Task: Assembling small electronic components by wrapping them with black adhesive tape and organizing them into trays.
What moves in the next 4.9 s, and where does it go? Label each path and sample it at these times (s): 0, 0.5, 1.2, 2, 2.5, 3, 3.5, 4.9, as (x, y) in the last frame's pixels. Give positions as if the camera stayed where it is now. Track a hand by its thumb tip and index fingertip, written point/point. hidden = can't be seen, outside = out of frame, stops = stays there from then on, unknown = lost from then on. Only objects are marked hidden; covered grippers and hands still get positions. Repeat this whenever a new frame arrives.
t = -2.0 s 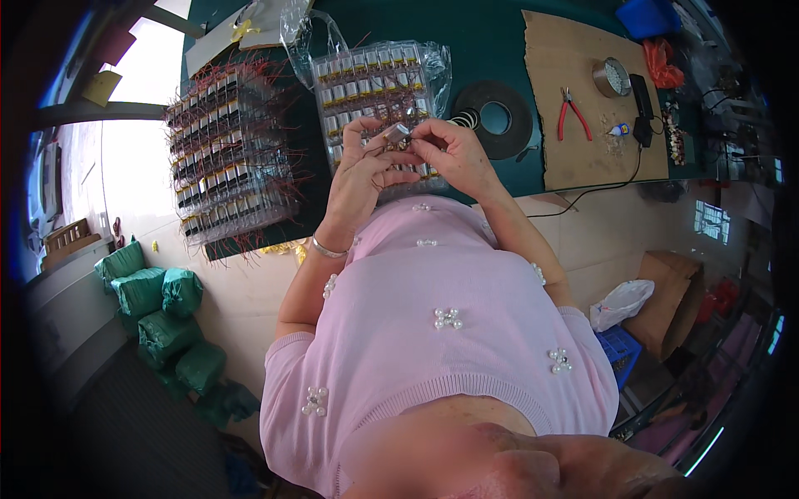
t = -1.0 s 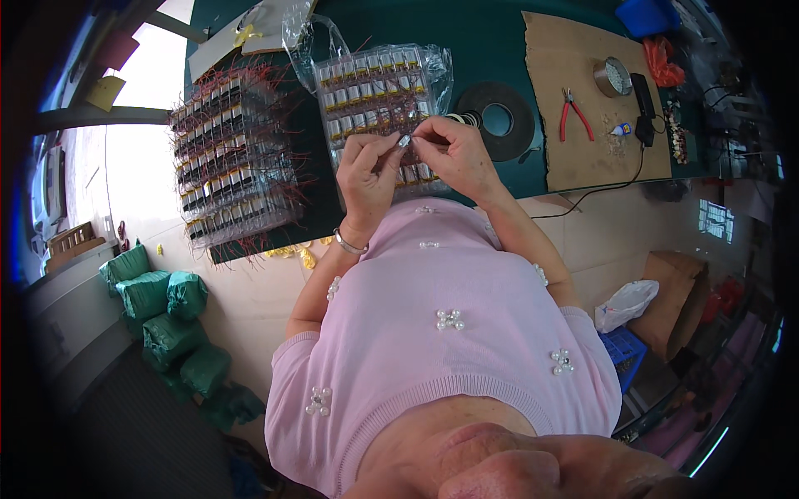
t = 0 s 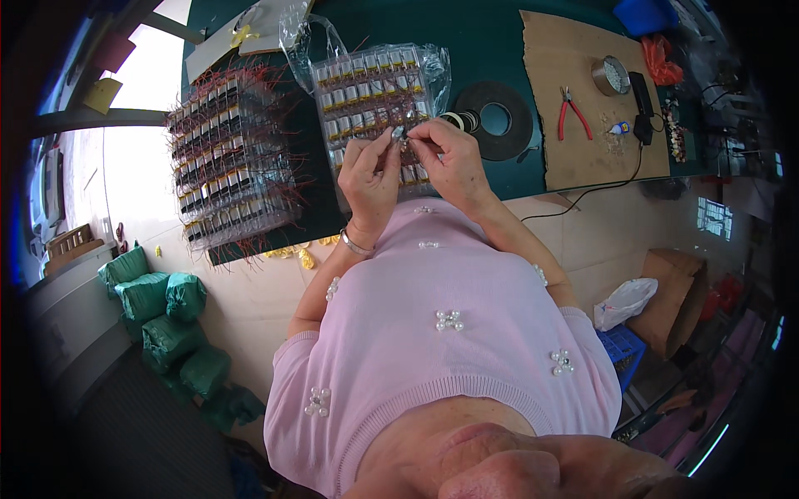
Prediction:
small silver battery cell with wires: (398, 132) (403, 139) (403, 172) (403, 160) (190, 186) (209, 226) (205, 226) hidden
black adhesive tape strip with yellow backing: (407, 135) (411, 140) (415, 170) (409, 158) (492, 113) (468, 121) (464, 119) (450, 125)
left hand: (395, 147)/(390, 132) (398, 152)/(395, 135) (399, 173)/(404, 163) (404, 170)/(404, 158) (199, 191)/(186, 186) (212, 234)/(206, 230) (216, 230)/(209, 226) (451, 136)/(452, 135)
right hand: (413, 142)/(415, 136) (420, 144)/(418, 138) (425, 170)/(422, 164) (418, 164)/(419, 162) (502, 88)/(501, 90) (477, 104)/(476, 107) (473, 103)/(472, 107) (457, 112)/(452, 109)

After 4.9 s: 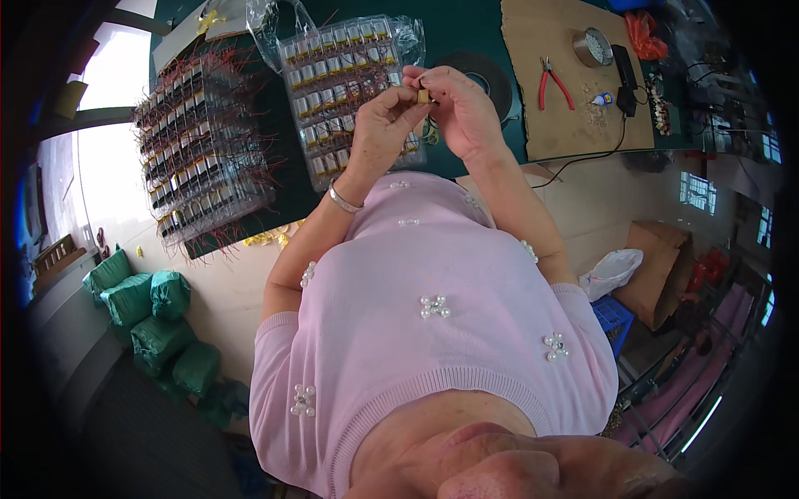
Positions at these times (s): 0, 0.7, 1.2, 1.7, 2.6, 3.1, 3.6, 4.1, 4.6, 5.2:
small silver battery cell with wires: hidden hidden hidden hidden (347, 122) (374, 119) (376, 123) (373, 119) (365, 108) (374, 108)
black adhesive tape strip with yellow backing: (423, 95) (405, 95) (412, 97) (442, 79) (387, 77) (381, 107) (390, 115) (385, 117) (376, 109) (383, 108)
left hand: (424, 106)/(426, 105) (410, 114)/(418, 116) (412, 115)/(416, 117) (343, 162)/(334, 142) (348, 131)/(351, 116) (372, 126)/(370, 100) (377, 135)/(377, 108) (371, 126)/(374, 113) (367, 116)/(359, 107) (372, 119)/(364, 106)
right hand: (430, 81)/(424, 78) (418, 96)/(411, 94) (422, 92)/(415, 88) (455, 87)/(447, 85) (404, 92)/(399, 83) (397, 114)/(392, 112) (396, 123)/(392, 121) (390, 124)/(388, 119) (385, 123)/(385, 115) (391, 113)/(389, 108)

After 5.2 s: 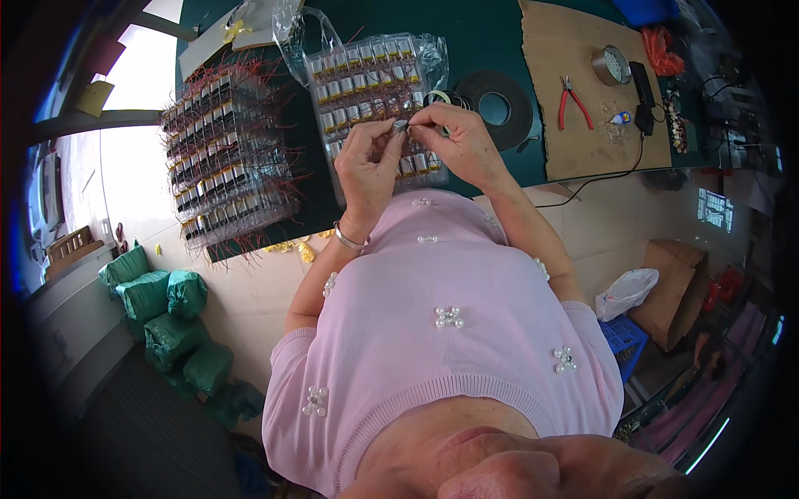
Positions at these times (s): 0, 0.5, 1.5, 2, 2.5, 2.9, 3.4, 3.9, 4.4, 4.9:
small silver battery cell with wires: (401, 126) (407, 133) (406, 153) (415, 142) (166, 199) (208, 220) (204, 222) (212, 218) stops
black adhesive tape strip with yellow backing: (409, 126) (414, 131) (414, 154) (425, 138) (466, 101) (453, 104) (450, 104) (448, 104) (446, 104) hidden
left hand: (398, 136)/(391, 124) (400, 146)/(399, 131) (400, 155)/(401, 147) (413, 154)/(411, 145) (176, 208)/(162, 204) (212, 228)/(207, 220) (215, 231)/(209, 224) (216, 229)/(208, 223) (221, 234)/(212, 223) (217, 220)/(212, 223)
right hand: (417, 132)/(415, 127) (421, 139)/(416, 131) (420, 155)/(415, 155) (425, 143)/(426, 140) (481, 85)/(478, 87) (462, 100)/(459, 103) (460, 103)/(456, 106) unknown

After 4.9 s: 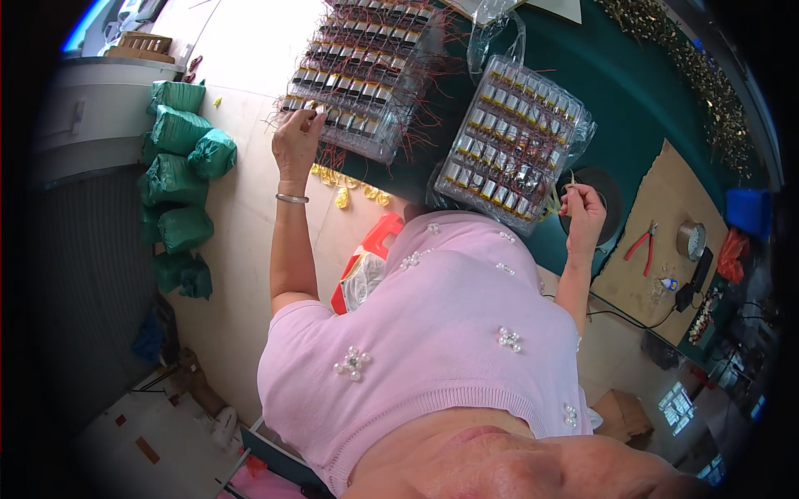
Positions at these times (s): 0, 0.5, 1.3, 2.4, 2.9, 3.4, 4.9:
black adhesive tape strip with yellow backing: hidden hidden (573, 197) (549, 185) (574, 191) (565, 182) (653, 197)
long yellow tape backing strip: hidden hidden hidden hidden hidden (545, 214) (507, 211)
left hand: (322, 116)/(314, 114) (313, 119)/(311, 115) (333, 128)/(324, 110) (532, 181)/(530, 170) (571, 199)/(566, 203) (554, 201)/(550, 206) (455, 175)/(449, 182)

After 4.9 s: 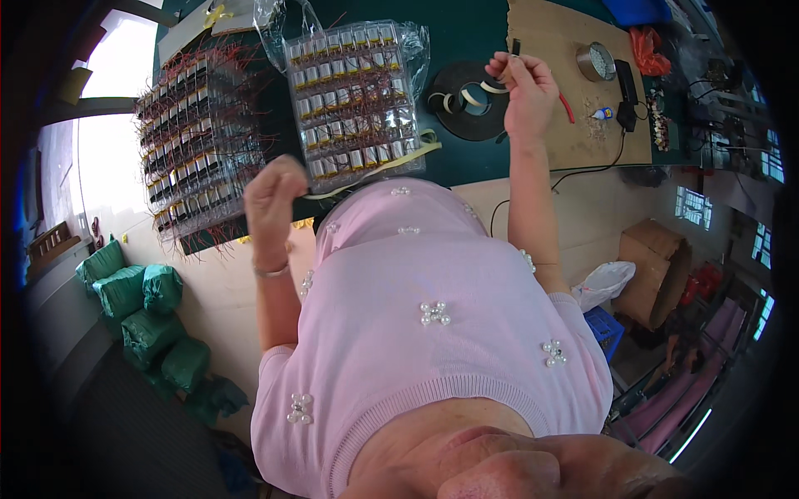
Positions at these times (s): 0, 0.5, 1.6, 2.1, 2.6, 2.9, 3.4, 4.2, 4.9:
small silver battery cell with wires: hidden hidden (353, 158) (367, 123) (382, 121) (384, 123) (384, 120) (376, 103) (382, 122)
black adhesive tape strip with yellow backing: (513, 50) (513, 50) (430, 101) (394, 89) (396, 115) (398, 118) (398, 120) (387, 104) (392, 117)
long yellow tape backing strip: (372, 172) (276, 280) hidden hidden hidden hidden hidden hidden hidden
left hand: (302, 180)/(302, 190) (195, 386)/(198, 380) (356, 162)/(351, 146) (362, 129)/(359, 112) (383, 128)/(386, 100) (382, 135)/(388, 106) (382, 127)/(388, 114) (376, 115)/(370, 105) (381, 132)/(381, 111)
right hand: (515, 59)/(512, 58) (519, 61)/(515, 59) (433, 114)/(427, 112) (412, 104)/(406, 93) (409, 122)/(405, 121) (411, 126)/(405, 122) (407, 129)/(403, 122) (393, 121)/(394, 113) (397, 125)/(399, 116)

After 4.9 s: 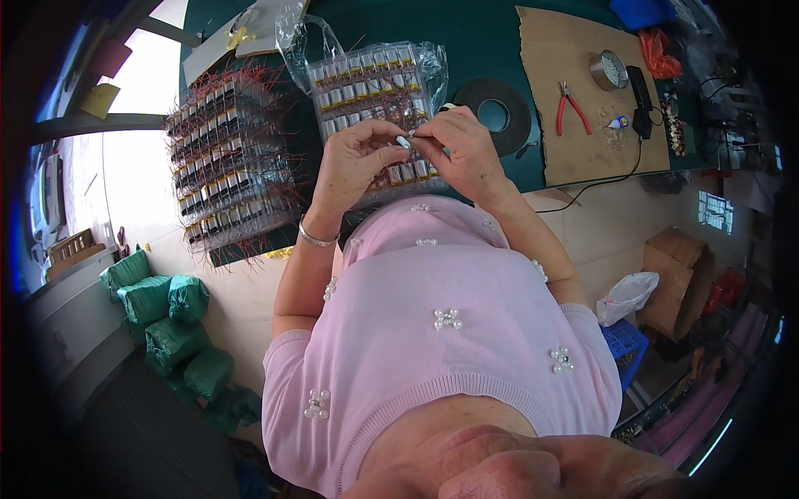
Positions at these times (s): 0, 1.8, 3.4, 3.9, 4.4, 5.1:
small silver battery cell with wires: (403, 142) (219, 219) hidden hidden hidden hidden
black adhesive tape strip with yellow backing: (412, 137) (458, 117) (411, 127) (423, 127) (432, 134) (416, 125)
left hand: (403, 151)/(402, 132) (225, 228)/(223, 220) (414, 144)/(406, 137) (432, 141)/(432, 139) (432, 149)/(433, 151) (425, 144)/(429, 138)
right hand: (418, 145)/(419, 136) (466, 103)/(463, 106) (423, 120)/(416, 118) (434, 123)/(429, 120) (436, 114)/(428, 104) (425, 133)/(421, 129)

